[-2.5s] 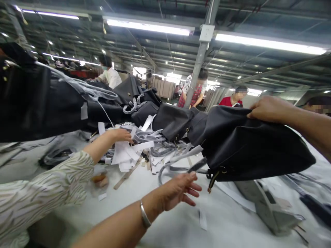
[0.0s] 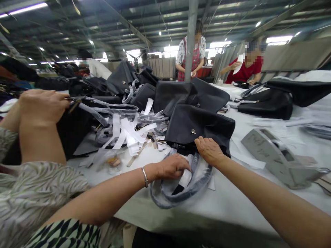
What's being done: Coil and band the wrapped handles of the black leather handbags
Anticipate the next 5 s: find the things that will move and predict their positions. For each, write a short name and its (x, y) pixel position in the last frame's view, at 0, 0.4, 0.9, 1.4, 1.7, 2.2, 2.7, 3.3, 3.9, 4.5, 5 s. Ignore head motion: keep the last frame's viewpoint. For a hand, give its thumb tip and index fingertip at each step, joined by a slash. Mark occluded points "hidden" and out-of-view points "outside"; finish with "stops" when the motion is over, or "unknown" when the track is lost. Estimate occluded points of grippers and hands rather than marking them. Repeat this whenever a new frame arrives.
black leather handbag with wrapped handles: (200, 132) (201, 134) (201, 140) (207, 145) (209, 141) (206, 139) (206, 138) (205, 142) stops
left hand: (184, 173)/(193, 175) (187, 172)/(185, 173) (193, 177)/(189, 179) (194, 173)/(186, 174) (199, 162)/(193, 167) (205, 166)/(200, 168) (197, 137)/(203, 133) (199, 144)/(197, 145) (196, 144)/(196, 140) (195, 146)/(197, 149) (195, 146)/(198, 144)
right hand: (200, 144)/(197, 144) (215, 143)/(206, 140) (203, 178)/(196, 177) (228, 201)/(217, 198) (203, 165)/(193, 153) (216, 127)/(212, 126) (200, 122)/(203, 125) (202, 136)/(202, 136) (198, 136)/(197, 136) (196, 140)/(198, 139) (195, 139)/(199, 140)

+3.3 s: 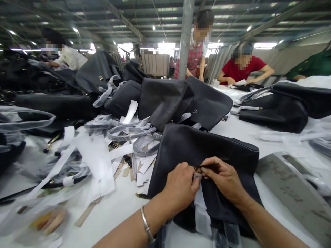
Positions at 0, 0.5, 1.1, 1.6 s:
left hand: (197, 178)/(193, 179) (193, 176)/(192, 168) (191, 181)/(193, 185) (191, 182)/(196, 177)
right hand: (202, 167)/(202, 164) (195, 160)/(193, 160) (192, 167)/(195, 166) (190, 165)/(196, 167)

